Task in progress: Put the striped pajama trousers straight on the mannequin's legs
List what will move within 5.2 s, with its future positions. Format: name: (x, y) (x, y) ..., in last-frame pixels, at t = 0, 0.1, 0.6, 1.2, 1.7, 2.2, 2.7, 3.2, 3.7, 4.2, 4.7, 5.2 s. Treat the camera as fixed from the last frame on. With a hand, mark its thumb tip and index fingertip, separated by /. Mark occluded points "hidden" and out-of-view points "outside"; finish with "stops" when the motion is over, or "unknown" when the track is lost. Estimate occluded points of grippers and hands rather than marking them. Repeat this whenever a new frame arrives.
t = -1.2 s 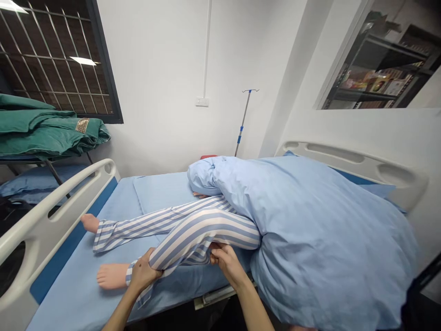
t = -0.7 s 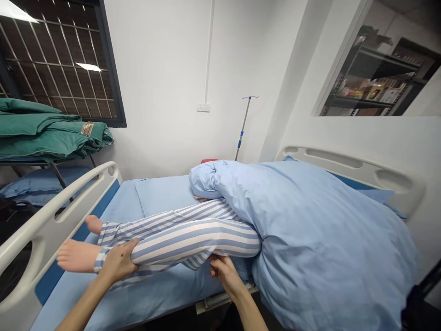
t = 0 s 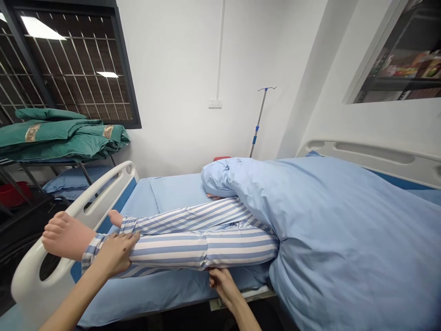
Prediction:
mannequin's left leg: (172, 249) (174, 248) (196, 235) (195, 238) (179, 250) (184, 246) (207, 238) (195, 238) (179, 251) (179, 259) (175, 256) (175, 253)
blue and white striped pajama trousers: (194, 239) (196, 238) (206, 229) (204, 230) (197, 236) (199, 235) (211, 230) (203, 231) (198, 237) (196, 241) stops
left hand: (125, 253)/(140, 237) (126, 255)/(140, 239) (165, 264)/(168, 247) (160, 265)/(163, 246) (125, 257)/(140, 239) (140, 261)/(149, 239) (183, 267)/(182, 249) (160, 263)/(164, 243) (128, 267)/(137, 251) (125, 272)/(135, 257) (120, 264)/(130, 252) (118, 262)/(129, 249)
right hand: (210, 270)/(210, 267) (212, 269)/(211, 265) (226, 249)/(225, 249) (225, 251)/(222, 251) (209, 269)/(210, 269) (219, 261)/(220, 257) (234, 247)/(234, 243) (228, 249)/(227, 243) (212, 264)/(212, 262) (206, 272)/(209, 273) (204, 270)/(206, 269) (205, 272)/(208, 278)

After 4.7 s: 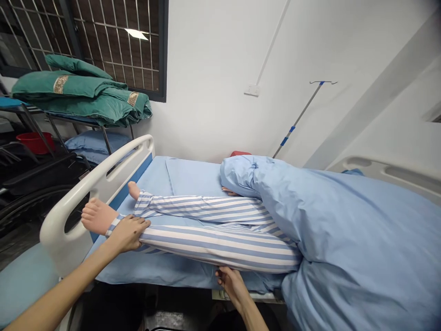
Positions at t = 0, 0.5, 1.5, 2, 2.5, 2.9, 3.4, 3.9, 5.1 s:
mannequin's left leg: (189, 242) (190, 239) (189, 247) (194, 251) stops
left hand: (138, 238)/(148, 228) (138, 237)/(149, 226) (144, 244)/(152, 234) (143, 246)/(153, 235) (125, 256)/(115, 248) (118, 256)/(114, 259) (114, 252)/(108, 260) (116, 248)/(110, 256) (114, 257)/(112, 257)
right hand: (220, 265)/(221, 264) (222, 267)/(222, 273) (214, 278)/(215, 284) (207, 255)/(204, 250) (201, 248)/(201, 237) (201, 246)/(201, 237) (133, 248)/(139, 232) (127, 230)/(130, 232) (158, 244)/(160, 236)

